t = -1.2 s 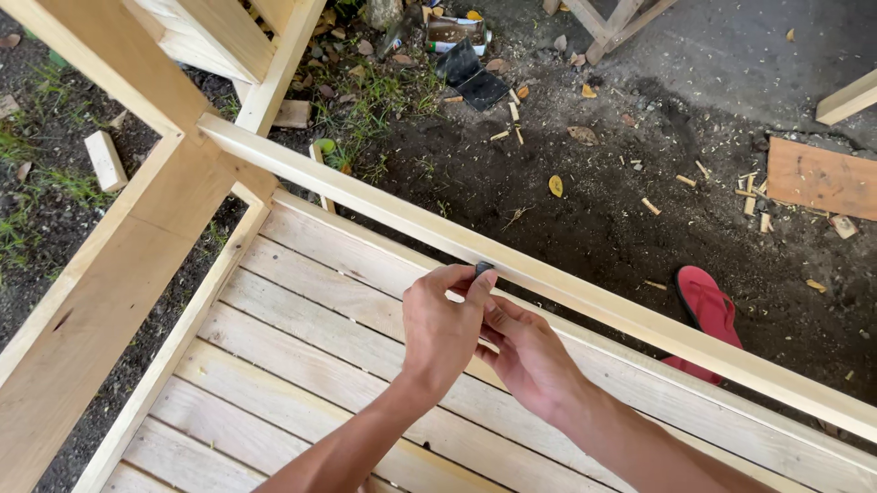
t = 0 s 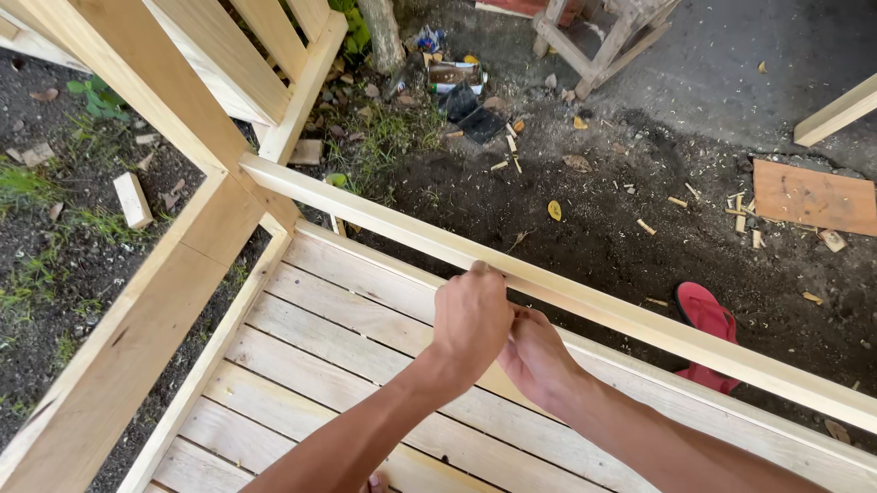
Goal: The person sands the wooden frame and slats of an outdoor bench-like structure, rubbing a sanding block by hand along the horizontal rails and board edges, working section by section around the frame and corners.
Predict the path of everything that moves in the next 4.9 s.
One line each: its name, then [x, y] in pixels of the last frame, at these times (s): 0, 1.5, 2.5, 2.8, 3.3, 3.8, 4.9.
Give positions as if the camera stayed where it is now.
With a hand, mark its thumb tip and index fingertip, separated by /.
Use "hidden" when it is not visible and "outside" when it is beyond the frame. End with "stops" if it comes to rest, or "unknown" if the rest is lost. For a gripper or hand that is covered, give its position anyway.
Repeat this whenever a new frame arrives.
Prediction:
small dark gray sanding block: hidden [487, 288] [482, 282] [484, 282] [479, 294] [467, 287] [499, 291]
left hand: [500, 292]/[490, 305] [492, 294]/[481, 302] [489, 292]/[478, 304] [499, 288]/[478, 307] [499, 295]/[478, 320] [495, 277]/[500, 295] [495, 278]/[507, 304]
right hand: [496, 317]/[479, 310] [539, 295]/[532, 306] [557, 290]/[568, 319] [558, 290]/[574, 324] [560, 290]/[570, 320] [565, 288]/[574, 312] [564, 285]/[583, 323]

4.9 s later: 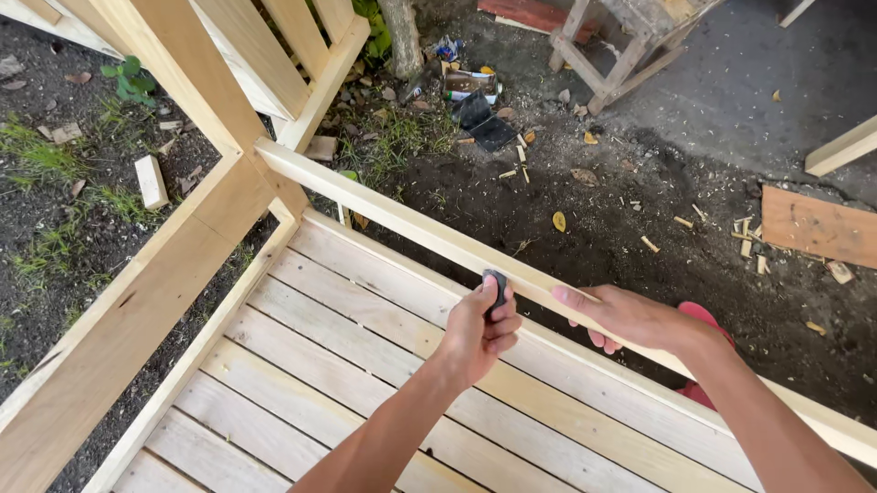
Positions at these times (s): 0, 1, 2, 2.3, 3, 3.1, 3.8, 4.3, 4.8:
small dark gray sanding block: [495, 292] [453, 298] [429, 288] [424, 289] [401, 266] [378, 260] hidden hidden [337, 226]
left hand: [493, 278]/[502, 304] [437, 300]/[444, 295] [430, 308]/[442, 288] [428, 310]/[444, 289] [382, 284]/[403, 265] [360, 278]/[386, 257] [331, 255]/[346, 231] [343, 246]/[340, 234] [359, 247]/[349, 221]
right hand: [559, 288]/[576, 329] [551, 306]/[567, 335] [549, 308]/[566, 323] [544, 307]/[563, 326] [558, 311]/[579, 342] [559, 311]/[580, 341] [605, 325]/[618, 328] [543, 296]/[545, 274] [558, 278]/[563, 263]

